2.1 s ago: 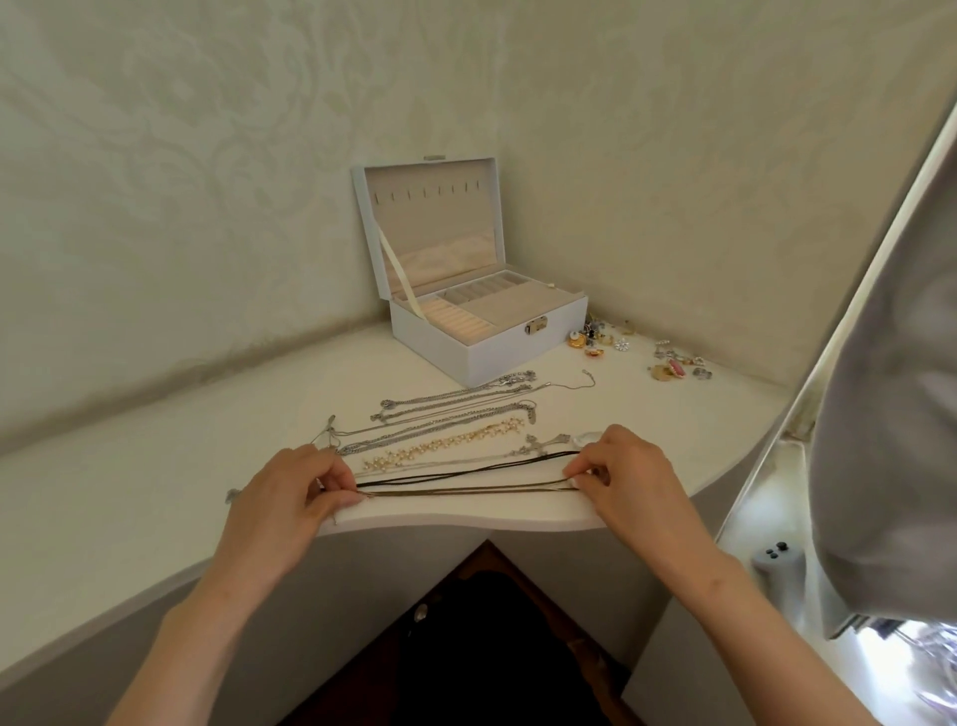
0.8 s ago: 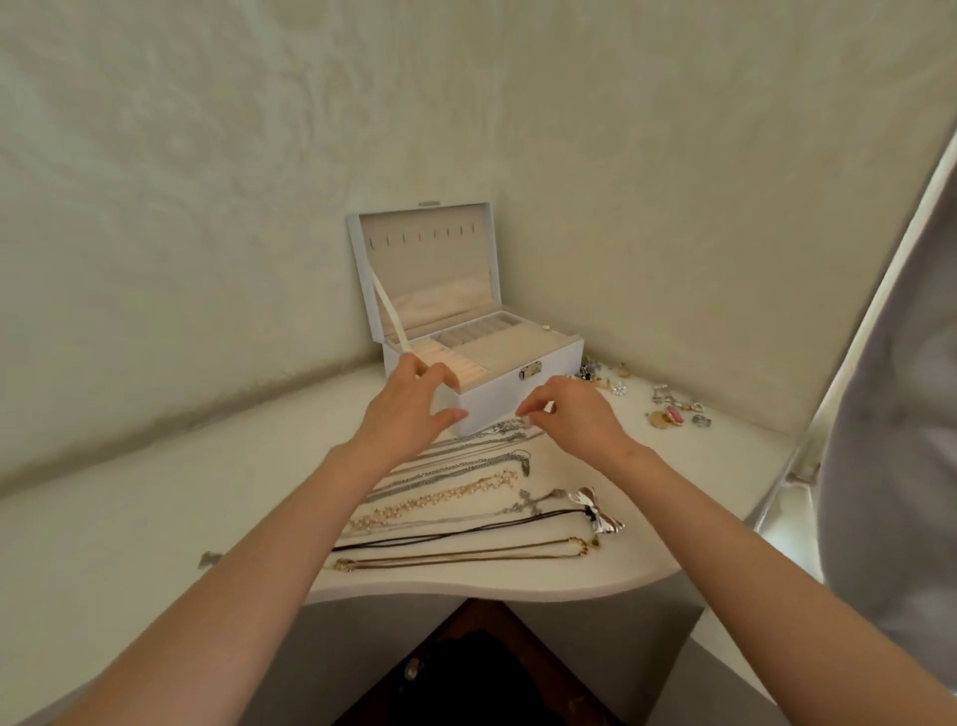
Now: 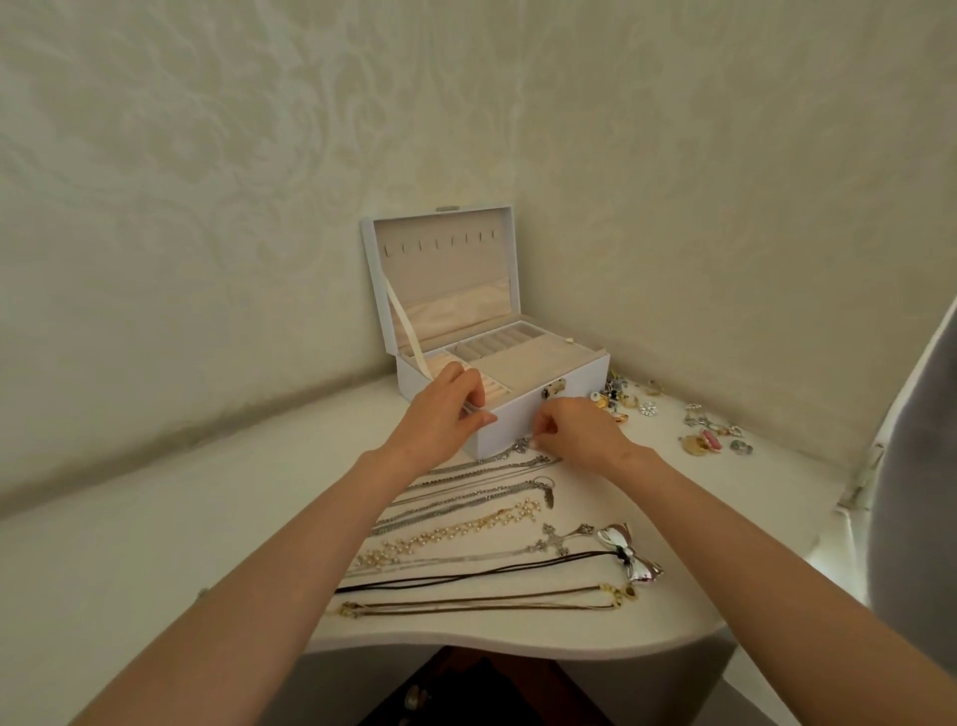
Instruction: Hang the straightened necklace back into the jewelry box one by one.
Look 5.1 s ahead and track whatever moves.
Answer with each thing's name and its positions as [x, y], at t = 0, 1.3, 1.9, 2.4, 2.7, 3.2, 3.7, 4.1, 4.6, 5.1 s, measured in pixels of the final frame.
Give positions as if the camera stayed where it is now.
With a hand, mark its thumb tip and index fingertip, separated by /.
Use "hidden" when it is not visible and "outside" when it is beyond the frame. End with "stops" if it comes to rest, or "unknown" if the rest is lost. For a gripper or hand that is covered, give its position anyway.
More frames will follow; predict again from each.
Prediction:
white jewelry box: [481, 338] [481, 338] [481, 338] [475, 335] [460, 337] [483, 346] [497, 351] [480, 350] stops
silver necklace with pink charm: [501, 452] [526, 314] [506, 383] [487, 379] [454, 388] [456, 404] [468, 413] [463, 410] [459, 419] [487, 303]
left hand: [494, 415]/[479, 407] [461, 329]/[475, 341] [455, 384]/[434, 399] [427, 373]/[423, 401] [393, 372]/[381, 389] [398, 386]/[399, 390] [412, 392]/[404, 396] [400, 393]/[395, 401] [407, 396]/[394, 404] [414, 282]/[421, 279]
right hand: [536, 440]/[539, 438] [567, 324]/[555, 304] [547, 401]/[537, 382] [545, 394]/[527, 382] [503, 402]/[490, 389] [498, 417]/[483, 402] [506, 436]/[497, 414] [501, 429]/[492, 408] [491, 433]/[484, 415] [526, 327]/[527, 333]

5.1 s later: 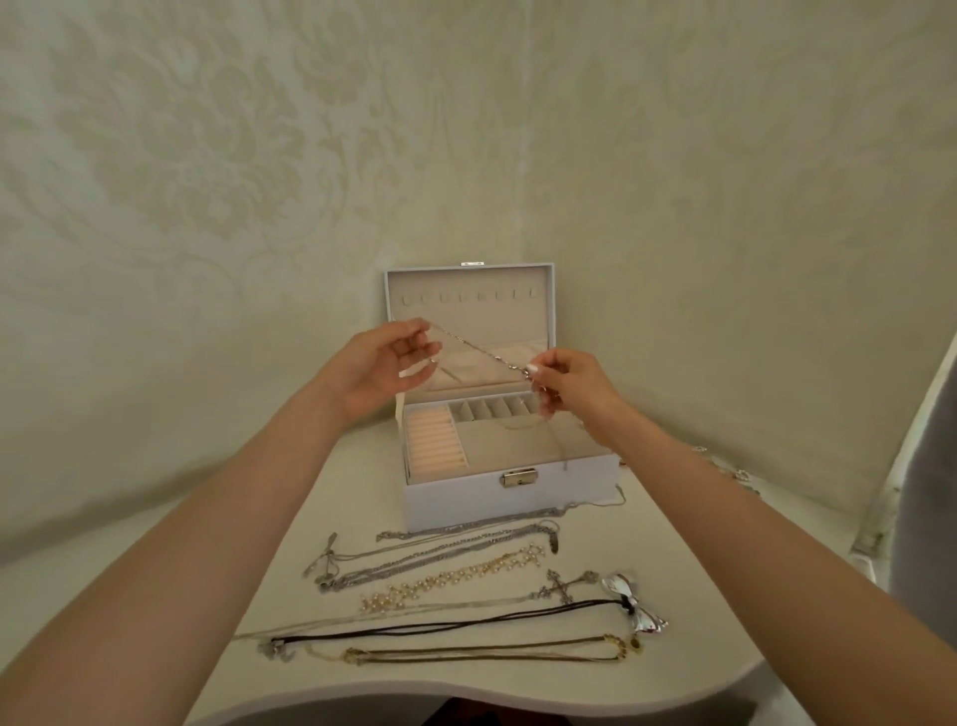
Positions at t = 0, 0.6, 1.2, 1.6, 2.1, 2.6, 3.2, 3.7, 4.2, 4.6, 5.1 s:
silver necklace with pink charm: [490, 355] [464, 350] [454, 379] [454, 394] [471, 347] [468, 324] [483, 345] [486, 345] [481, 349] [468, 351] [438, 358]
left hand: [423, 330]/[430, 328] [434, 311]/[441, 301] [463, 317]/[466, 307] [458, 315]/[457, 320] [473, 352]/[478, 359] [474, 339]/[488, 348] [465, 369]/[460, 361] [481, 349]/[467, 354] [468, 365]/[473, 358] [458, 352]/[458, 349] [441, 332]/[438, 338]
right hand: [531, 371]/[531, 377] [513, 391]/[507, 381] [463, 344]/[455, 335] [453, 335]/[454, 337] [468, 252]/[457, 273] [462, 244]/[450, 262] [514, 281]/[508, 288] [511, 282]/[501, 289] [496, 285]/[486, 293] [503, 314]/[496, 321] [443, 342]/[430, 324]

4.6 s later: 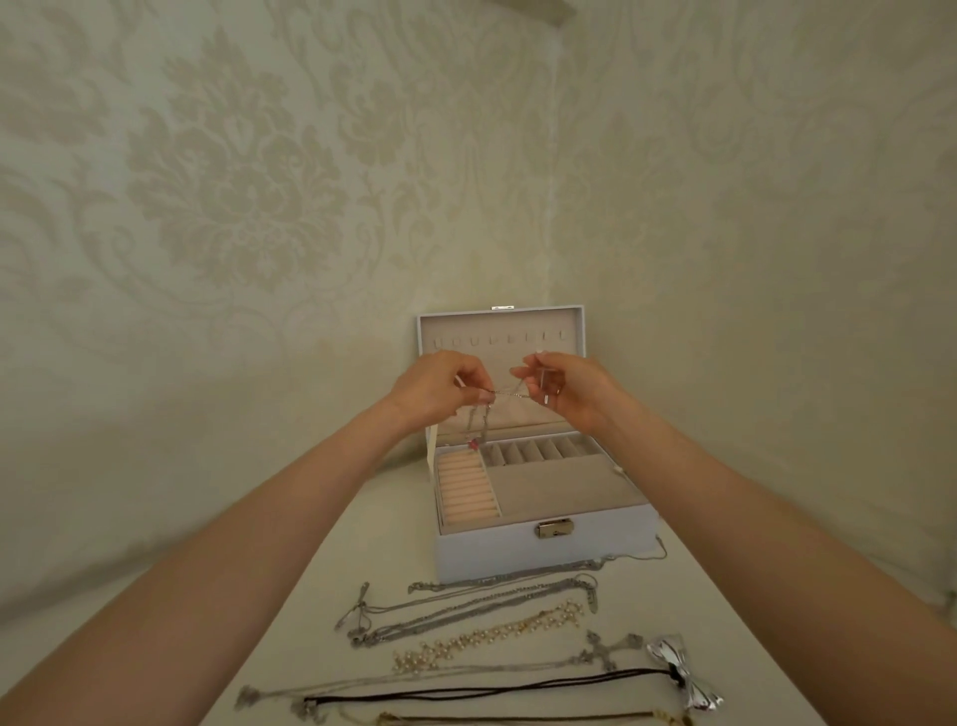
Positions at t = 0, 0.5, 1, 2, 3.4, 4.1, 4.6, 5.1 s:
silver necklace with pink charm: [501, 397] [470, 403] [463, 399] [447, 363] [447, 375] [444, 375] [442, 371] [442, 367]
left hand: [491, 397]/[491, 394] [473, 377]/[471, 383] [456, 371]/[448, 372] [421, 340]/[417, 343] [434, 401]/[435, 404] [438, 408]/[436, 412] [430, 401]/[431, 404] [428, 408]/[429, 411]
right hand: [535, 359]/[528, 367] [476, 387]/[463, 369] [469, 376]/[467, 372] [456, 341]/[452, 342] [460, 405]/[458, 400] [449, 403]/[452, 401] [447, 401]/[445, 396] [445, 383]/[452, 388]

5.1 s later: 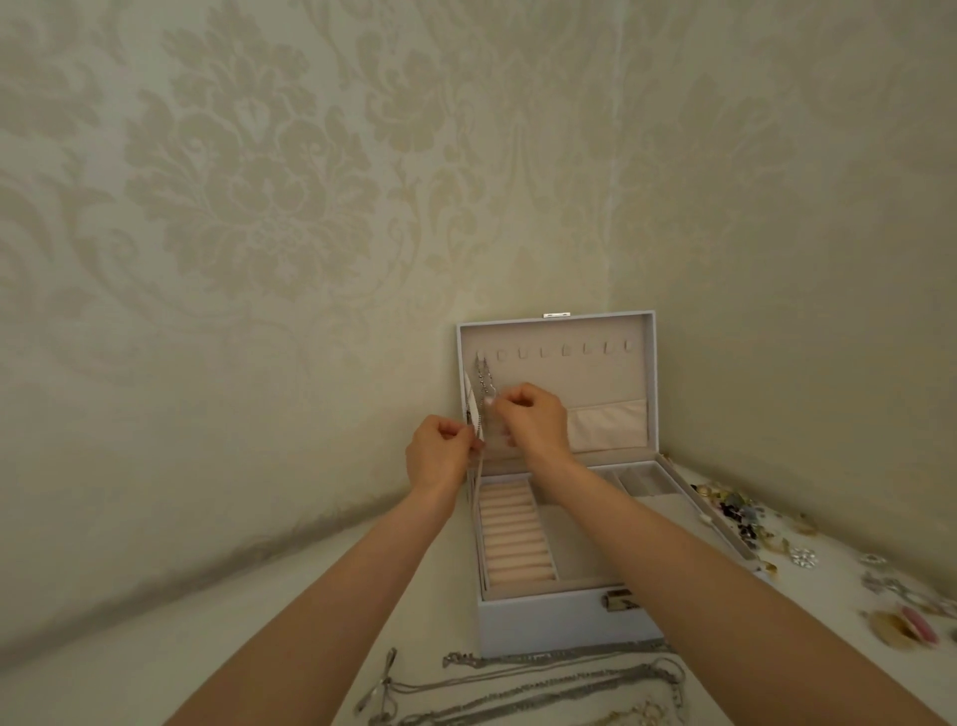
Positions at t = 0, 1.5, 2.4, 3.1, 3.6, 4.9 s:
silver chain necklace: [558, 654] [558, 654] [558, 654] [558, 654] [558, 654] [532, 641]
left hand: [469, 431]/[469, 434] [481, 486]/[491, 443] [500, 441]/[512, 407] [501, 443]/[515, 413] [502, 442]/[519, 409] [466, 644]/[450, 627]
right hand: [488, 402]/[496, 408] [547, 387]/[545, 385] [525, 434]/[540, 439] [546, 425]/[539, 417] [546, 396]/[535, 391] [540, 596]/[533, 598]

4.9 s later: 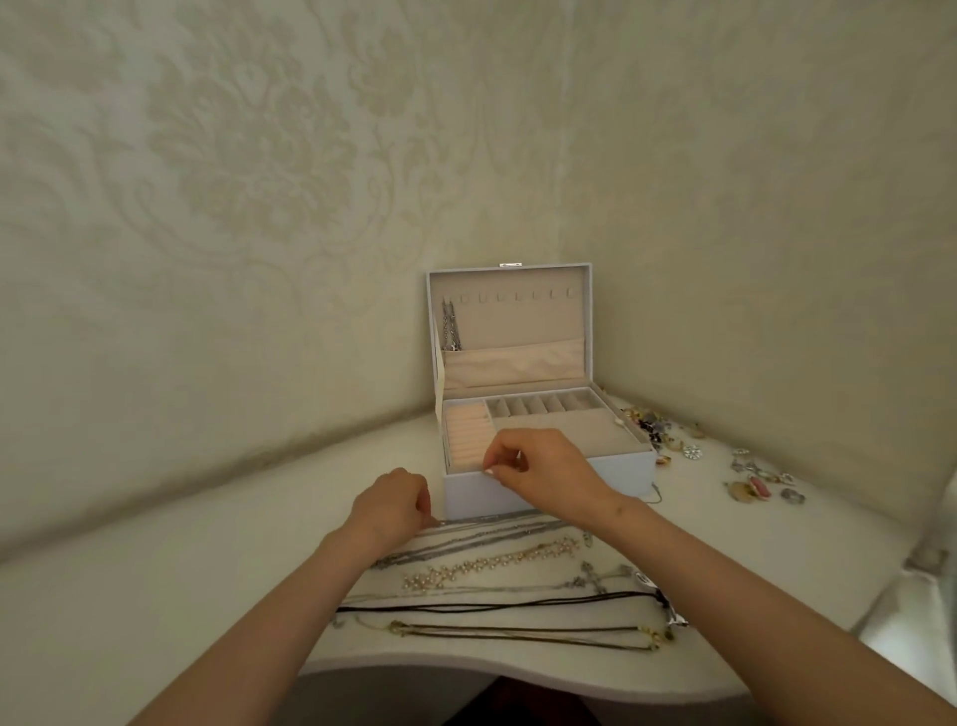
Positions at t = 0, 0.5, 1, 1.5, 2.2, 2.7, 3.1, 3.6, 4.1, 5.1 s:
silver chain necklace: [486, 516] [497, 476] [515, 429] [510, 357] [475, 356] [478, 354] [473, 330] [470, 315] [471, 310] [467, 330]
left hand: [435, 516]/[422, 507] [484, 407]/[491, 400] [494, 347]/[502, 362] [518, 361]/[536, 382] [489, 327]/[488, 344] [481, 326]/[477, 333] [461, 304]/[453, 308] [448, 292]/[444, 297] [442, 284]/[442, 291] [457, 335]/[452, 336]
right hand: [490, 469]/[485, 470] [485, 429]/[478, 416] [506, 339]/[507, 355] [502, 294]/[499, 305] [501, 362]/[492, 339] [482, 341]/[483, 343] [484, 317]/[483, 314] [478, 292]/[477, 295] [476, 295]/[478, 298] [491, 355]/[479, 354]

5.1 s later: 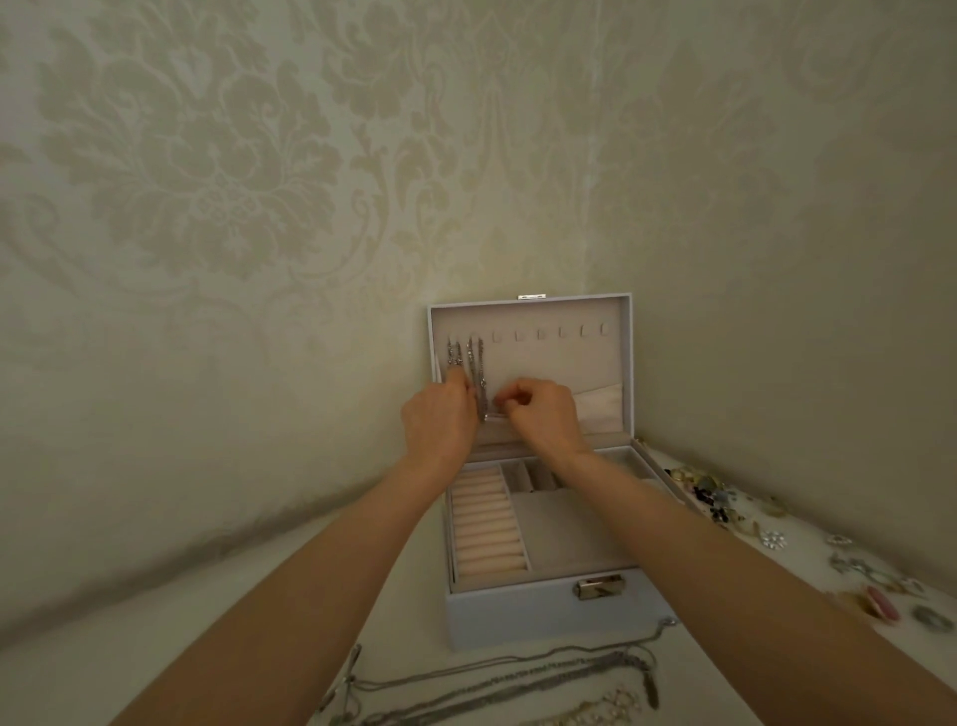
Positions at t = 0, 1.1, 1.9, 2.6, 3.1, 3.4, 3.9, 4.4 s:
thin silver pendant necklace: [505, 660] [505, 660] [505, 660] [484, 648] [471, 654] [471, 639] [548, 533] [538, 493]
left hand: [465, 382]/[459, 382] [535, 570]/[523, 565] [507, 649]/[504, 643] [376, 630]/[371, 623] [380, 646]/[362, 618] [442, 569]/[431, 549] [482, 500]/[472, 485] [486, 478]/[518, 467]
right hand: [508, 406]/[493, 404] [525, 535]/[509, 528] [563, 588]/[549, 592] [570, 603]/[545, 604] [483, 624]/[461, 628] [458, 614]/[457, 591] [508, 492]/[504, 514] [520, 398]/[516, 418]

